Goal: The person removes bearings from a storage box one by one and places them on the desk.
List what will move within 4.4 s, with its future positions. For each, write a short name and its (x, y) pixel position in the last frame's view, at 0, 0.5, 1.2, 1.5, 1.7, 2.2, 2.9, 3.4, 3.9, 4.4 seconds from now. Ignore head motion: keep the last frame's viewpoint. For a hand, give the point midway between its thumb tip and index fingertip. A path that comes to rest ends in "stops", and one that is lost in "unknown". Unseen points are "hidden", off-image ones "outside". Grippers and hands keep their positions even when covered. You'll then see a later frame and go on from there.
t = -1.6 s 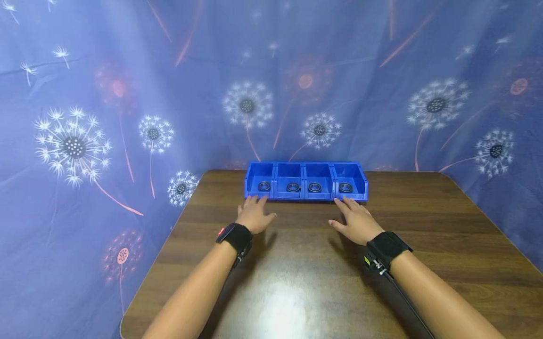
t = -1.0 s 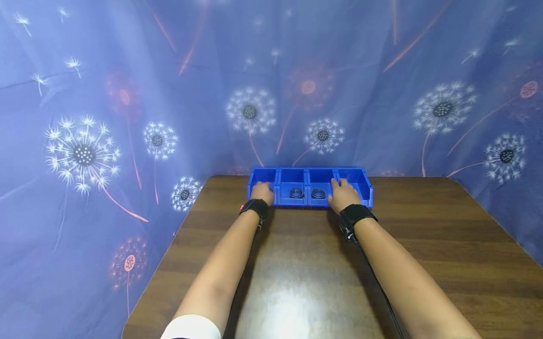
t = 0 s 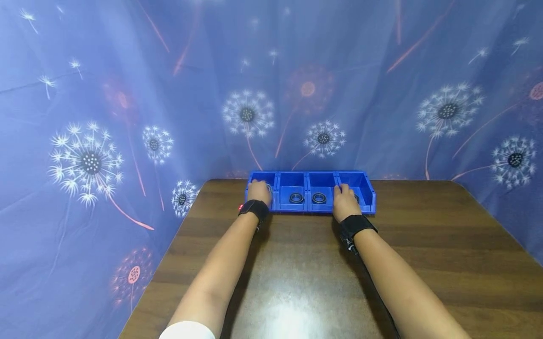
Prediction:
metal ball bearing: (269, 190) (288, 220) (290, 245) stops
metal ball bearing: (296, 198) (296, 198) (296, 198) (296, 198) (296, 198) (296, 198) (300, 199) (304, 201) (315, 277) (314, 281)
left hand: (268, 190) (291, 224) (292, 249) (292, 249) (295, 240) (302, 191) (302, 198) (311, 205) (321, 279) (320, 284)

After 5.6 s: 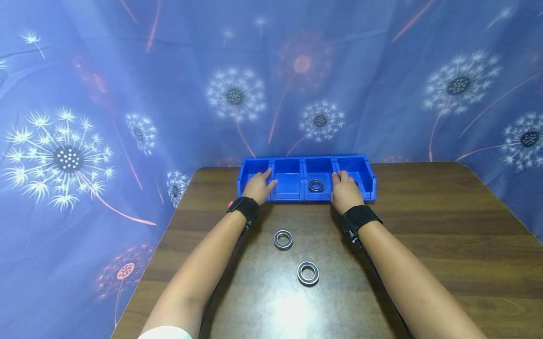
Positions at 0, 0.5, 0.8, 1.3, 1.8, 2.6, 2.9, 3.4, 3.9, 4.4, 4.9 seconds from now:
metal ball bearing: (316, 186) (316, 186) (317, 185) (318, 184) (320, 182) (327, 231) stops
metal ball bearing: (352, 185) (352, 185) (352, 185) (352, 185) (352, 185) (352, 185) (352, 185) (352, 185) (356, 195) (361, 207) (367, 223)
right hand: (337, 180) (320, 181) (314, 185) (314, 184) (319, 187) (326, 235) (326, 237) (339, 207) (348, 179) (349, 180) (362, 225)

